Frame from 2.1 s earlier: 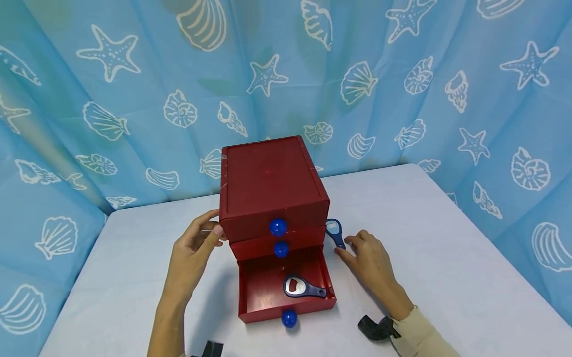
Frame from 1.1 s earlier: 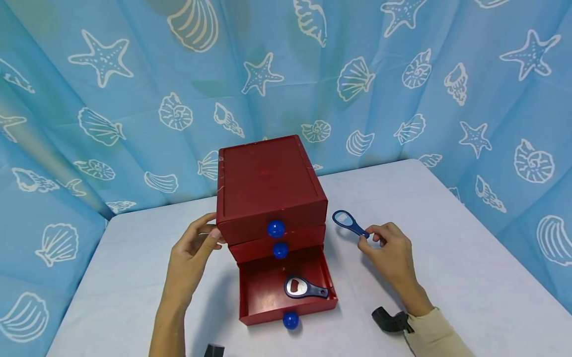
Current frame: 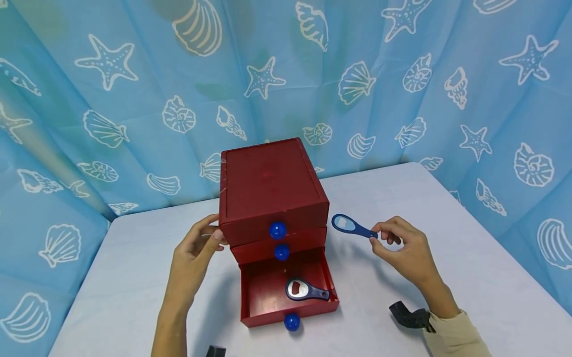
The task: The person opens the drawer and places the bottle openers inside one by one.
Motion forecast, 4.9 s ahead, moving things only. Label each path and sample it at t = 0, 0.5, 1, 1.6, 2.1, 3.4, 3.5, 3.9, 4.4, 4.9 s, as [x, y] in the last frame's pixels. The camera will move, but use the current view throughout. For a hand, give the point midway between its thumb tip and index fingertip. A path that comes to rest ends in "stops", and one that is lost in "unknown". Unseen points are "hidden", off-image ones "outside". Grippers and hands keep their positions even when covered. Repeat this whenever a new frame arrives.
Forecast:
blue-handled bottle opener: [352, 227] [352, 233] [349, 240] [341, 248] [332, 256] [300, 279] [299, 279] stops
right hand: [371, 235] [374, 239] [370, 244] [364, 249] [355, 255] [330, 276] [328, 277] [330, 270] [337, 282] [336, 281]

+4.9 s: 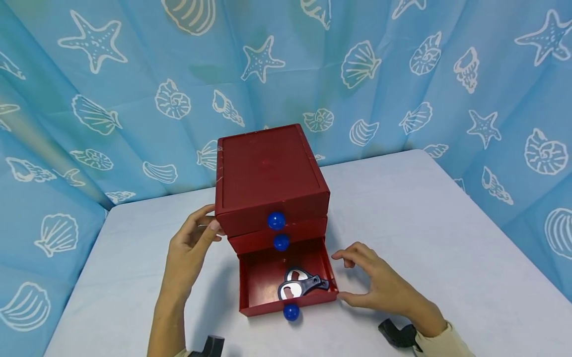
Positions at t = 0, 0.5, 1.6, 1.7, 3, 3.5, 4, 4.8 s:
red drawer with blue knob: [287, 283] [288, 281] [287, 273] [287, 273] [286, 269] [285, 267] stops
right hand: [337, 273] [337, 269] [337, 264] [338, 264] [336, 258] [335, 256] [334, 253] [332, 250]

